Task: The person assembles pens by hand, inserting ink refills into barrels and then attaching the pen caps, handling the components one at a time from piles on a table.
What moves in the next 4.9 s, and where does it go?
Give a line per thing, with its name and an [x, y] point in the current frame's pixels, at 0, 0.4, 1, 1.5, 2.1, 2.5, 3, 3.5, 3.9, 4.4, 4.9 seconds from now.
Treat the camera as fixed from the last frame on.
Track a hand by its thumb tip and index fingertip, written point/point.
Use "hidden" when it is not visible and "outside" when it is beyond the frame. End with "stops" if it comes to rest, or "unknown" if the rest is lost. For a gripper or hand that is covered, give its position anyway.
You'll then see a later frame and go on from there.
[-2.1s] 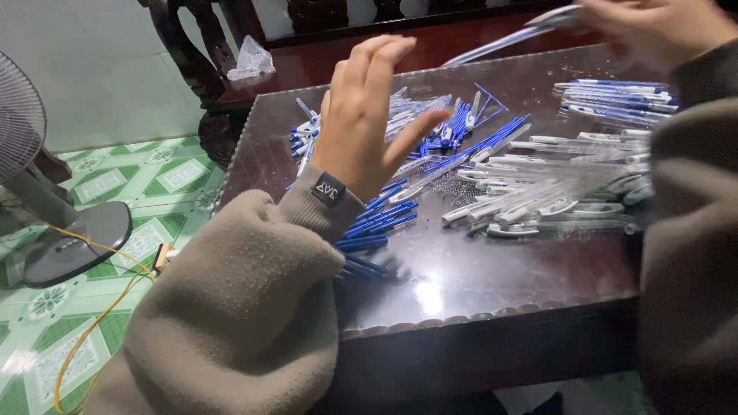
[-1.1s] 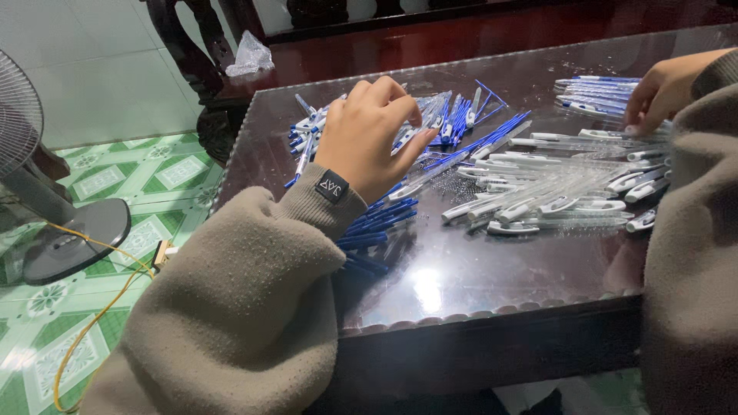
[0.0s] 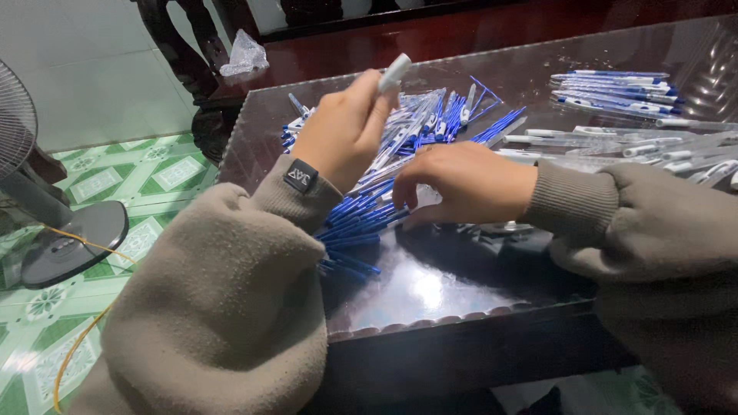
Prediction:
clear pen barrel with white clip: [385, 83] [395, 94] [416, 108] [422, 109] [417, 105] [417, 110] [420, 117] [423, 122] [425, 122] [392, 101] [362, 93]
thin blue ink refill: hidden hidden hidden hidden hidden hidden [480, 132] [519, 19] [512, 45] [452, 73] [405, 46]
left hand: [390, 91]/[385, 108] [391, 108]/[404, 101] [427, 121]/[440, 105] [434, 120]/[446, 109] [434, 113]/[446, 99] [432, 115]/[447, 109] [433, 123]/[447, 113] [435, 129]/[444, 125] [437, 130]/[443, 128] [424, 88]/[420, 116] [390, 63]/[378, 97]
right hand: [406, 226]/[406, 210] [425, 162]/[400, 164] [452, 84]/[445, 78] [461, 66]/[455, 67] [446, 85]/[431, 63] [479, 132]/[475, 128] [489, 127]/[484, 123] [500, 53]/[501, 40] [463, 98]/[467, 81] [430, 161]/[427, 89] [390, 225]/[390, 218]

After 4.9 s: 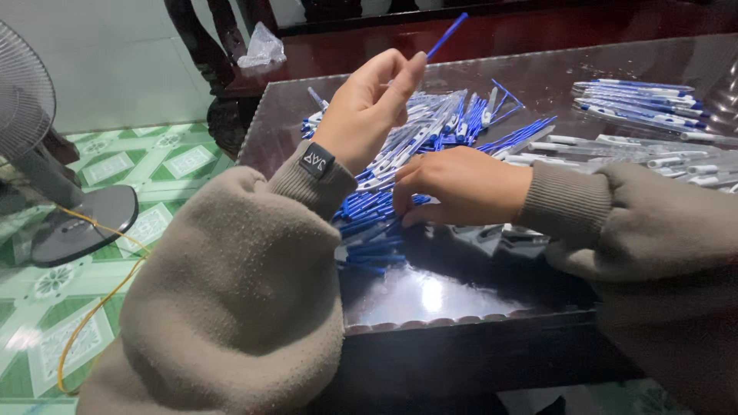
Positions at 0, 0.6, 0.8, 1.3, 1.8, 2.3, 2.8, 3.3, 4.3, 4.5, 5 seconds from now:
clear pen barrel with white clip: [389, 92] [383, 90] [390, 98] [403, 104] [400, 102] [403, 110] [417, 102] [436, 110] [457, 116] [464, 112] [457, 108]
thin blue ink refill: [436, 48] [424, 57] [439, 71] [448, 83] [443, 79] [430, 94] hidden hidden hidden hidden hidden
blue plastic pen cap tube: hidden [420, 170] [529, 24] [490, 52] [492, 48] [464, 77] [468, 83] [472, 96] hidden hidden hidden
left hand: [420, 64]/[404, 98] [419, 69]/[399, 101] [429, 80]/[428, 101] [441, 92]/[436, 108] [438, 87]/[435, 105] [447, 99]/[438, 105] [439, 110]/[445, 92] [458, 128]/[433, 116] [464, 126]/[456, 113] [466, 122]/[458, 110] [464, 125]/[457, 105]
right hand: [405, 226]/[405, 219] [452, 166]/[417, 164] [525, 26]/[517, 25] [500, 53]/[497, 40] [505, 46]/[505, 33] [473, 79]/[468, 65] [481, 83]/[477, 82] [489, 88]/[483, 97] [482, 92]/[514, 143] [483, 82]/[516, 148] [473, 100]/[488, 117]

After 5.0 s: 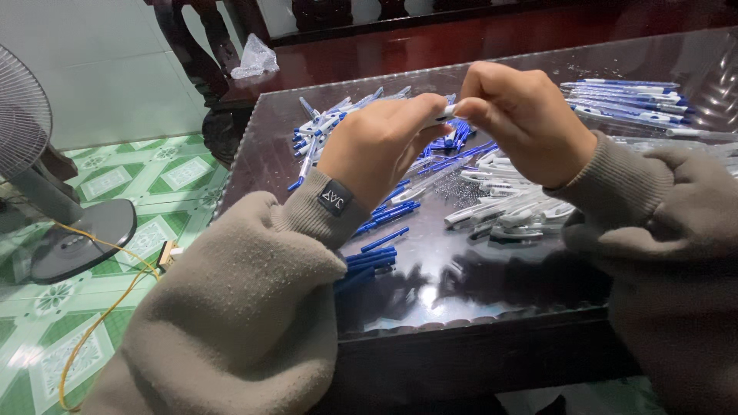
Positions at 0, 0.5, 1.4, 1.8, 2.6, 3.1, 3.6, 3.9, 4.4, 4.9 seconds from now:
clear pen barrel with white clip: hidden hidden [628, 141] [627, 126] [425, 129] [436, 141] [438, 148] [444, 141] [435, 121] [439, 130]
small metal spring: hidden hidden hidden hidden hidden [482, 177] [456, 141] [457, 125] hidden hidden
left hand: [448, 130]/[440, 112] [459, 142]/[441, 97] [441, 146]/[415, 135] [442, 146]/[415, 137] [433, 128]/[410, 144] [443, 148]/[421, 156] [445, 159]/[425, 160] [450, 148]/[432, 158] [445, 126]/[433, 148] [442, 136]/[444, 145]
right hand: [456, 106]/[472, 121] [479, 78]/[488, 90] [613, 135]/[603, 127] [620, 128]/[608, 121] [486, 184]/[481, 179] [489, 177]/[489, 177] [465, 146]/[460, 137] [459, 137]/[463, 118] [471, 123]/[462, 101] [481, 154]/[479, 147]

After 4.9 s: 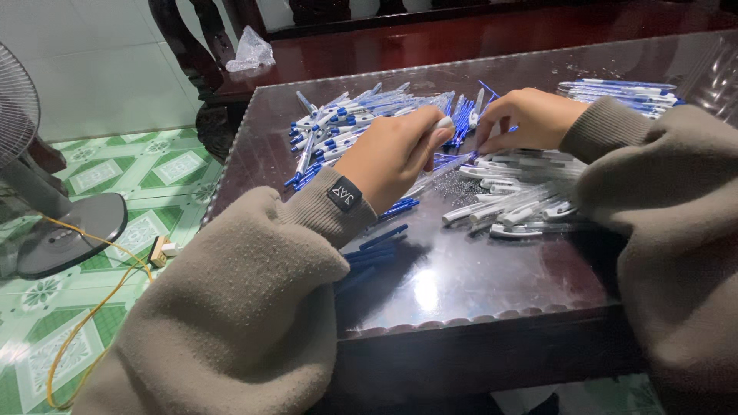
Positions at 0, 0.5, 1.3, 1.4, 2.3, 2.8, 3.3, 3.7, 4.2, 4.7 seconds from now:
clear pen barrel with white clip: [439, 126] [439, 130] [439, 126] [440, 127] [406, 123] [368, 97] [373, 99] [391, 111] [389, 114] [414, 116]
thin blue ink refill: [490, 141] [507, 108] [504, 62] [504, 64] [455, 84] [399, 52] [405, 63] [444, 83] [440, 81] hidden
blue plastic pen cap tube: hidden hidden hidden hidden hidden hidden [407, 183] [538, 0] [490, 40] [445, 97]
left hand: [442, 132]/[444, 140] [444, 135]/[425, 152] [446, 132]/[429, 148] [447, 132]/[431, 149] [441, 103]/[447, 138] [389, 72]/[386, 107] [399, 87]/[408, 92] [427, 96]/[403, 128] [425, 94]/[403, 125] [432, 122]/[422, 113]
right hand: [479, 151]/[477, 144] [499, 125]/[496, 121] [477, 101]/[475, 89] [473, 109]/[469, 96] [436, 175]/[442, 119] [396, 246]/[383, 231] [428, 181]/[419, 185] [534, 15]/[530, 3] [488, 53]/[482, 42] [458, 93]/[435, 89]

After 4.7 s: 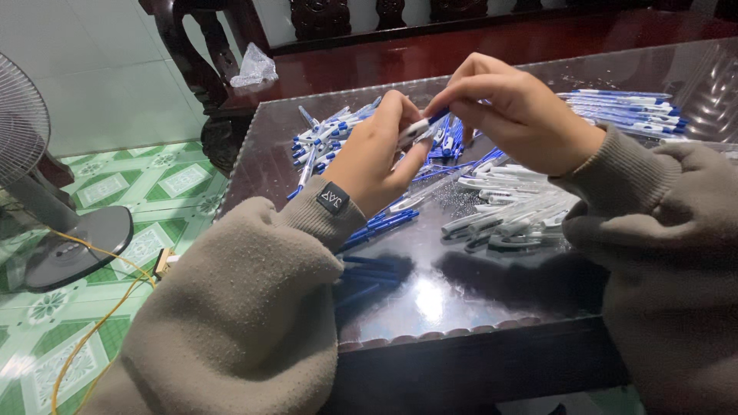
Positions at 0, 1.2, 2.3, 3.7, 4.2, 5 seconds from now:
clear pen barrel with white clip: [409, 134] [424, 124] [434, 117] [578, 37] hidden hidden
blue plastic pen cap tube: [439, 114] [451, 116] [466, 107] hidden hidden hidden
clear pen barrel with white clip: hidden hidden hidden hidden [686, 145] [590, 45]
left hand: [427, 139]/[418, 130] [430, 140]/[419, 128] [439, 125]/[427, 121] [460, 124]/[419, 52] [434, 135]/[411, 124] [459, 150]/[440, 122]
right hand: [451, 110]/[429, 107] [450, 115]/[456, 119] [467, 78]/[478, 125] [661, 129]/[596, 44] unknown

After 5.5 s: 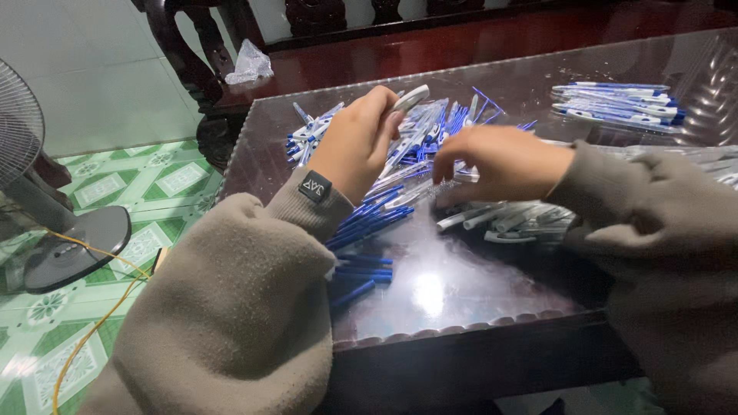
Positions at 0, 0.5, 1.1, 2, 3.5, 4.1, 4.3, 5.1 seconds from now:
clear pen barrel with white clip: [404, 103] [413, 122] [420, 117] [417, 115] [423, 121] [427, 124] [425, 119] [380, 114]
thin blue ink refill: hidden hidden hidden hidden [511, 50] [507, 53] [497, 56] hidden
small metal spring: hidden [432, 183] [455, 95] hidden hidden hidden hidden hidden
left hand: [400, 114]/[399, 119] [407, 131]/[406, 133] [420, 126]/[409, 138] [424, 122]/[423, 134] [426, 132]/[421, 142] [430, 132]/[429, 142] [427, 128]/[425, 141] [411, 109]/[410, 120]
right hand: [447, 194]/[443, 175] [435, 180]/[437, 176] [464, 83]/[461, 87] [460, 106]/[442, 76] [526, 12]/[525, 28] [531, 13]/[529, 23] [506, 43]/[513, 36] [407, 177]/[412, 166]

